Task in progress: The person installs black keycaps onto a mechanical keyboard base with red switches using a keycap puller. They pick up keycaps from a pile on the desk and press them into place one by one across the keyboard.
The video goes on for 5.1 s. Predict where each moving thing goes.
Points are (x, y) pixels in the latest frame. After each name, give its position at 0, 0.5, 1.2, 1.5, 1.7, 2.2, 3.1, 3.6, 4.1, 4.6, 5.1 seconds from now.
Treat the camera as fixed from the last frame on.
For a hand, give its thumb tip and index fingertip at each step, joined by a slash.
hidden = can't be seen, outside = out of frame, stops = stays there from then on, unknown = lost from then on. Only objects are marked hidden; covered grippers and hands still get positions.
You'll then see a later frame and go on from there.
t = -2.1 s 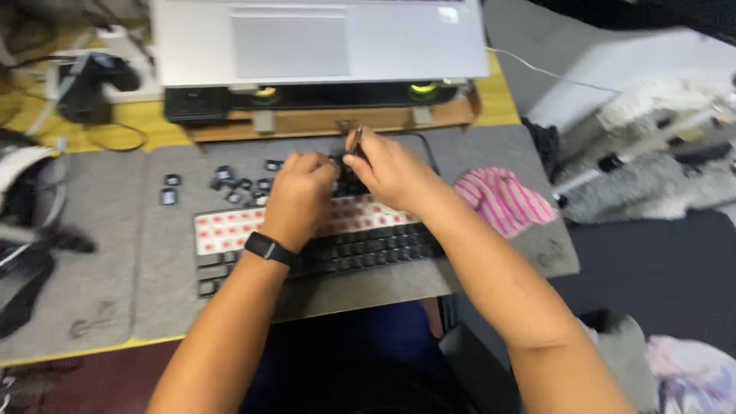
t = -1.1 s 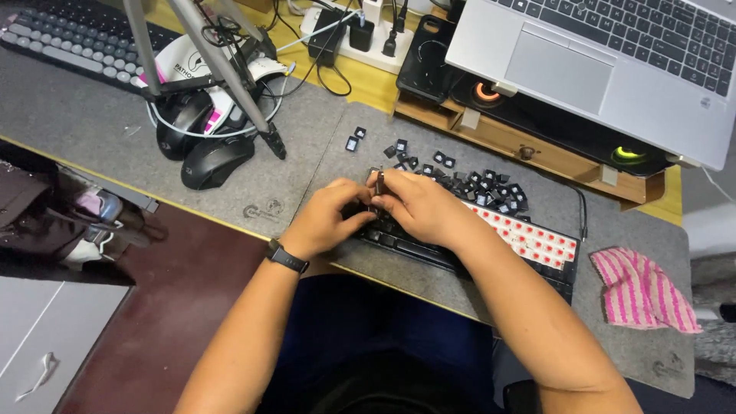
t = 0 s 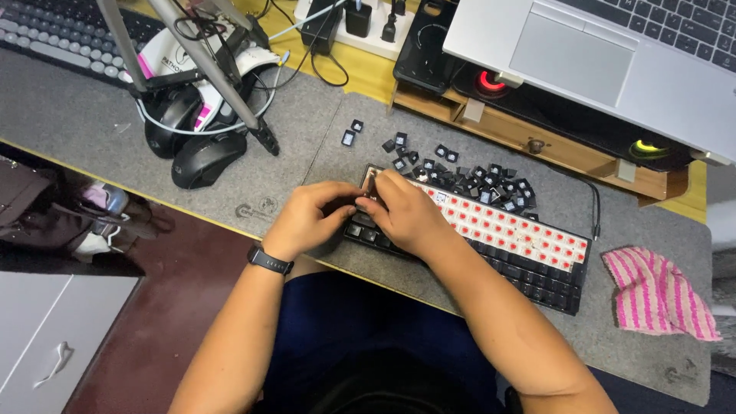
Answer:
black-handled metal keycap puller: (370, 187) (368, 190) (361, 195) (363, 196) (357, 193) (349, 196) (413, 121) (434, 137) (437, 138) (358, 174) (372, 185)
left hand: (353, 207)/(361, 192) (377, 208)/(366, 174) (374, 194)/(362, 201) (374, 192)/(359, 202) (369, 189)/(354, 205) (366, 189)/(355, 201) (434, 129)/(418, 140) (449, 147)/(441, 153) (457, 149)/(451, 147) (370, 209)/(364, 197) (377, 216)/(376, 201)
right hand: (360, 202)/(368, 193) (364, 205)/(368, 198) (390, 193)/(384, 184) (387, 199)/(382, 188) (389, 198)/(384, 187) (388, 200)/(382, 192) (443, 159)/(440, 149) (444, 168)/(445, 166) (447, 158)/(449, 164) (419, 173)/(418, 165) (413, 195)/(407, 187)

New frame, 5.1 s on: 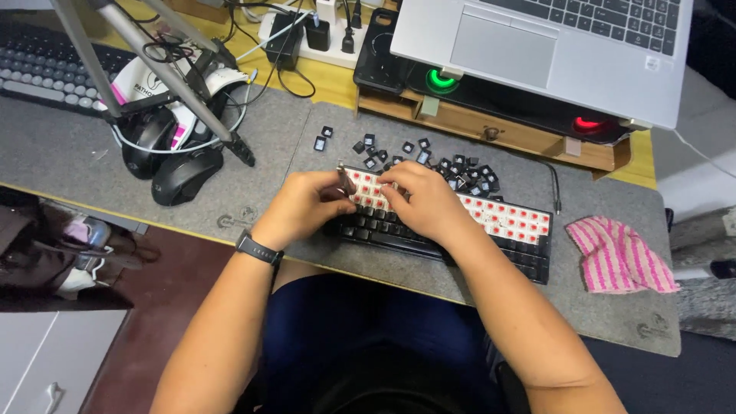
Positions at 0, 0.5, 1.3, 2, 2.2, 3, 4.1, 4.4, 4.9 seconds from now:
black-handled metal keycap puller: (346, 183) (370, 192) (359, 188) (411, 124) (416, 134) (402, 163) (396, 166) (379, 186) (377, 191)
left hand: (354, 212)/(352, 198) (363, 213)/(365, 199) (352, 220)/(357, 198) (357, 215)/(358, 199) (348, 206)/(348, 189) (345, 205)/(349, 199) (340, 203)/(345, 192) (363, 204)/(365, 185) (363, 209)/(372, 193)
right hand: (384, 188)/(379, 181) (353, 208)/(355, 176) (346, 206)/(358, 195) (393, 132)/(396, 137) (400, 140)/(396, 138) (407, 171)/(389, 170) (379, 180)/(378, 170) (368, 195)/(364, 194) (370, 205)/(376, 205)

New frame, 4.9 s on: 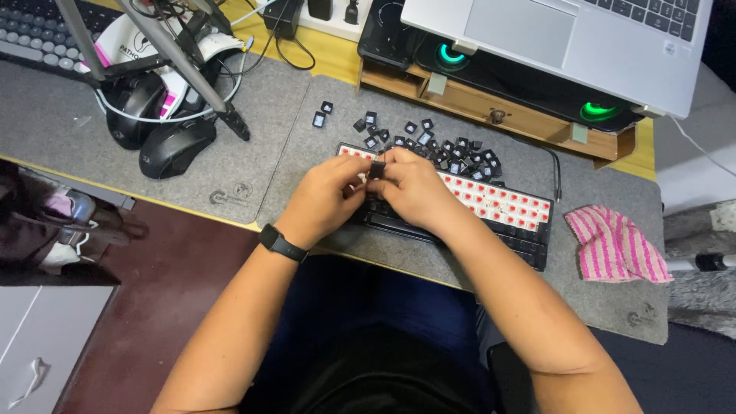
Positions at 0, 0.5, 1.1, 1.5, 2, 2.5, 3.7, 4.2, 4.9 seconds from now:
black-handled metal keycap puller: (377, 170) (372, 180) (389, 155) (391, 158) (489, 134) (400, 193) (403, 175) (439, 128) (446, 127)
left hand: (362, 189)/(373, 171) (361, 191)/(376, 169) (365, 181)/(372, 174) (373, 176)/(380, 168) (335, 140)/(346, 128) (383, 215)/(393, 200) (289, 182)/(287, 172) stops
right hand: (370, 184)/(376, 185) (380, 187)/(370, 177) (400, 155)/(400, 145) (403, 157)/(403, 147) (507, 131)/(514, 121) (396, 196)/(405, 183) (389, 188)/(392, 176) (428, 135)/(431, 125) (445, 131)/(433, 125)

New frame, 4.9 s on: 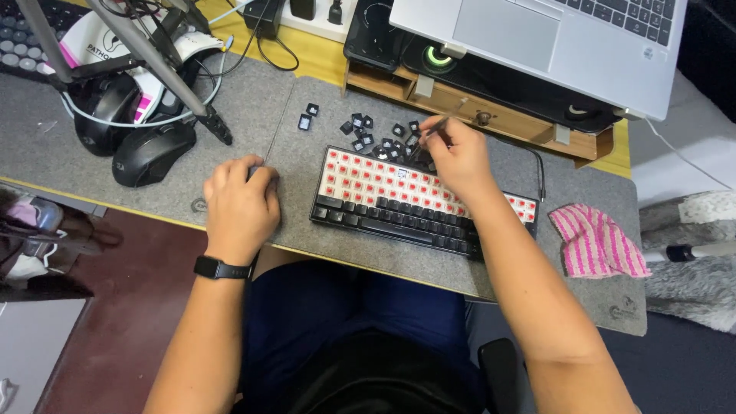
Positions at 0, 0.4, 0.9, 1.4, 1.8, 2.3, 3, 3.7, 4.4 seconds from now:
black-handled metal keycap puller: (432, 131) (406, 187) (397, 188) (415, 188) (467, 155) (456, 131) (424, 183) (427, 192) (401, 177)
right hand: (432, 135)/(420, 128) (405, 189)/(389, 190) (394, 192)/(385, 192) (402, 190)/(396, 191) (468, 150)/(451, 155) (455, 123)/(444, 129) (419, 185)/(407, 184) (413, 195)/(412, 198) (390, 189)/(405, 190)

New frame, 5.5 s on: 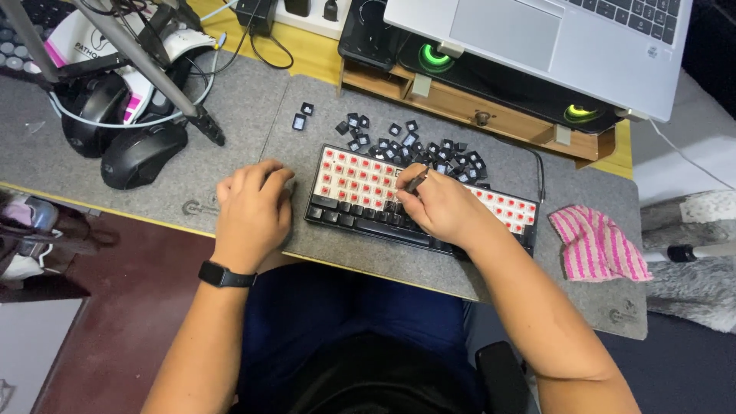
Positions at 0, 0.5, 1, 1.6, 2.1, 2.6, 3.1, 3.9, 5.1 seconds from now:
black-handled metal keycap puller: (414, 183) (412, 181) (404, 186) (448, 147) (502, 161) (431, 192) (429, 194) (418, 193) (428, 198)
left hand: (284, 196)/(291, 177) (283, 195)/(291, 177) (285, 196)/(291, 180) (287, 197)/(292, 183) (363, 193)/(374, 182) (395, 159)/(409, 134) (399, 221)/(406, 202) (394, 217)/(399, 212) (404, 215)/(406, 216)
right hand: (401, 193)/(401, 185) (401, 190)/(399, 181) (390, 195)/(391, 188) (434, 149)/(432, 154) (484, 162)/(472, 158) (417, 196)/(413, 184) (419, 200)/(412, 192) (405, 200)/(403, 186) (414, 210)/(413, 197)

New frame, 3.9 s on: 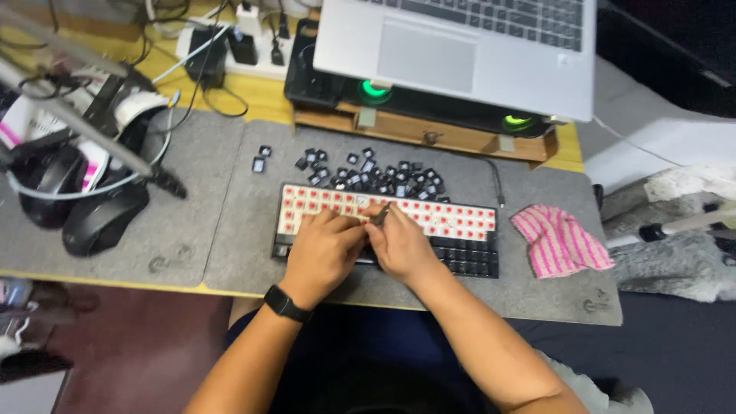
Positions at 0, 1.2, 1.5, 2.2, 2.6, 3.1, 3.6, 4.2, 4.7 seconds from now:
black-handled metal keycap puller: (379, 216) (389, 221) (393, 218) (387, 174) (400, 222) (422, 219) (406, 173) (419, 226) (429, 186)
left hand: (361, 243)/(366, 237) (372, 239)/(374, 240) (376, 240)/(380, 238) (368, 201)/(371, 205) (386, 239)/(389, 242) (390, 235)/(396, 238) (382, 205)/(385, 207) (396, 243)/(400, 239) (392, 204)/(398, 205)
right hand: (368, 225)/(365, 211) (377, 234)/(376, 221) (379, 232)/(381, 216) (379, 186)/(380, 176) (394, 233)/(404, 231) (405, 224)/(403, 220) (398, 183)/(400, 176) (406, 233)/(408, 231) (411, 189)/(411, 184)

